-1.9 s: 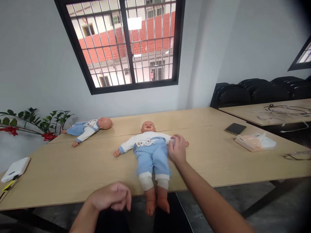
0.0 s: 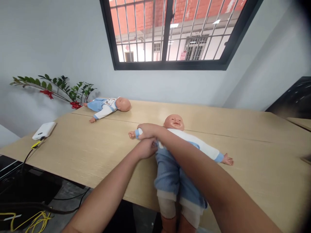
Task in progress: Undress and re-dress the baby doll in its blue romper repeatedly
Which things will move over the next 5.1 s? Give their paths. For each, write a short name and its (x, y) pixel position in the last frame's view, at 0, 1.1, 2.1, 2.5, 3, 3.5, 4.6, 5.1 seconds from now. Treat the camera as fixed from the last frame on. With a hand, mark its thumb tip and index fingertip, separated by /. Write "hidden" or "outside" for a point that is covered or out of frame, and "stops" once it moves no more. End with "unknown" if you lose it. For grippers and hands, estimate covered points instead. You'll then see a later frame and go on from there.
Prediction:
baby doll in blue romper: (175, 152) (174, 153) (174, 156) (174, 155) (172, 152) (175, 157) (178, 160) (175, 159)
left hand: (154, 148)/(156, 146) (148, 133)/(147, 132) (155, 136)/(152, 150) (155, 135)/(154, 146) (160, 144)/(153, 152) (159, 148)/(159, 139) (160, 156)/(163, 149) (158, 155)/(162, 149)
right hand: (139, 137)/(139, 131) (165, 140)/(155, 140) (161, 137)/(162, 140) (156, 133)/(153, 136) (160, 130)/(158, 133) (157, 135)/(163, 140) (148, 140)/(160, 140) (147, 144)/(151, 142)

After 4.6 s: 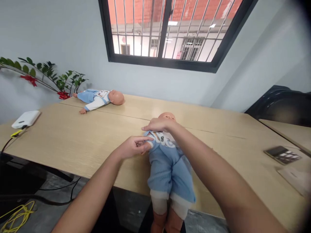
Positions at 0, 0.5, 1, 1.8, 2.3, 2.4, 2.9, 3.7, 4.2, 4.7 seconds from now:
baby doll in blue romper: (166, 150) (164, 150) (166, 147) (165, 153) (166, 154) (167, 154) (168, 153) (169, 155) (172, 154) (172, 156)
left hand: (150, 145)/(153, 140) (149, 145)/(153, 140) (145, 143)/(150, 139) (132, 129)/(140, 128) (134, 141)/(141, 140) (135, 141)/(140, 141) (131, 136)/(133, 135) (179, 144)/(177, 142) (181, 134)/(185, 133) (185, 146)/(182, 139)
right hand: (141, 132)/(151, 132) (139, 136)/(143, 134) (156, 121)/(159, 122) (159, 126)/(165, 132) unknown

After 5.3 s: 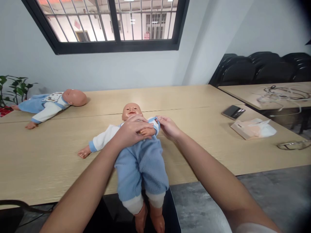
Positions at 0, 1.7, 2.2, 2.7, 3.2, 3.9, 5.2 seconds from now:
baby doll in blue romper: (138, 143) (143, 144) (143, 139) (144, 139) (145, 142) (144, 142) (139, 120)
left hand: (151, 135)/(153, 127) (155, 133)/(153, 122) (146, 120)/(143, 114) (147, 123)/(145, 116) (160, 136)/(162, 128) (158, 176)/(160, 163) (127, 155)/(123, 154)
right hand: (155, 117)/(154, 121) (156, 131)/(151, 122) (162, 135)/(159, 133) (160, 130)/(160, 128) (160, 136)/(155, 133) (163, 130)/(159, 124) (163, 113)/(161, 117)

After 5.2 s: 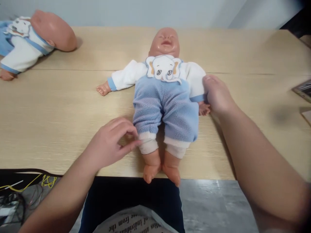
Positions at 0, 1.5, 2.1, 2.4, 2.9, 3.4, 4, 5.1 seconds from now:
baby doll in blue romper: (163, 86) (162, 90) (164, 93) (163, 93) (165, 93) (165, 92) (167, 94) (178, 99)
left hand: (140, 140)/(135, 138) (138, 154)/(140, 157) (139, 140)/(141, 140) (136, 157)/(142, 159) (135, 152)/(138, 151) (120, 187)/(124, 192) (171, 190)/(185, 184) (181, 196)/(168, 169)
right hand: (205, 77)/(196, 83) (147, 176)/(139, 164) (155, 187)/(160, 172) (159, 186)/(165, 171) (147, 180)/(146, 169) (140, 177)/(137, 167) (185, 151)/(185, 143) (189, 161)/(193, 157)

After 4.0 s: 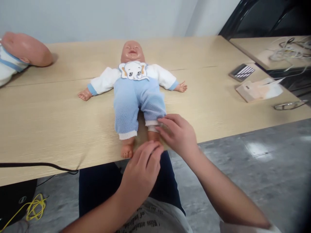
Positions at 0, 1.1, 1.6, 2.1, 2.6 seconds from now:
left hand: (154, 158)/(161, 147) (153, 146)/(145, 135) (161, 148)/(151, 136) (166, 161)/(167, 144) (114, 68)/(111, 58)
right hand: (159, 126)/(158, 120) (161, 131)/(163, 126) (161, 138)/(160, 142) (173, 134)/(167, 128) (154, 64)/(152, 55)

